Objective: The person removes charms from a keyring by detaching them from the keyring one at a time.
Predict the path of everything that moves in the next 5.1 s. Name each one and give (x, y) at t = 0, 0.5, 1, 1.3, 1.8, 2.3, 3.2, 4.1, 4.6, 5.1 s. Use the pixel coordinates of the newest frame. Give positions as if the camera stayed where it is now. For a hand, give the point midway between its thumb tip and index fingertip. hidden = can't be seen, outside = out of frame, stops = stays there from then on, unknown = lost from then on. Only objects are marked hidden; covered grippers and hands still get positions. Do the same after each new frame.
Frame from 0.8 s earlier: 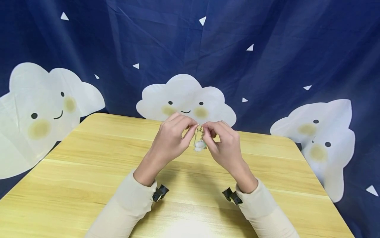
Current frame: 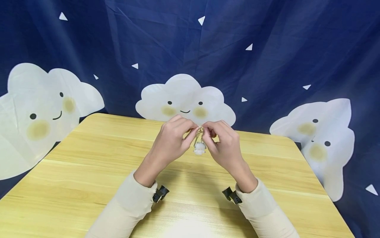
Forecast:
metal key on small ring: (197, 137) (195, 136) (196, 138) (196, 137) (191, 135) (191, 135) (181, 144) (174, 161) (176, 155) (179, 148)
white astronaut charm keychain: (200, 146) (200, 146) (199, 147) (199, 144) (200, 144) (200, 144) (195, 150) (184, 161) (189, 153) (190, 153)
left hand: (196, 130) (194, 126) (195, 130) (195, 130) (191, 126) (190, 126) (181, 137) (173, 155) (176, 147) (177, 144)
right hand: (205, 128) (204, 128) (204, 129) (204, 129) (205, 128) (205, 127) (196, 139) (188, 147) (190, 142) (189, 142)

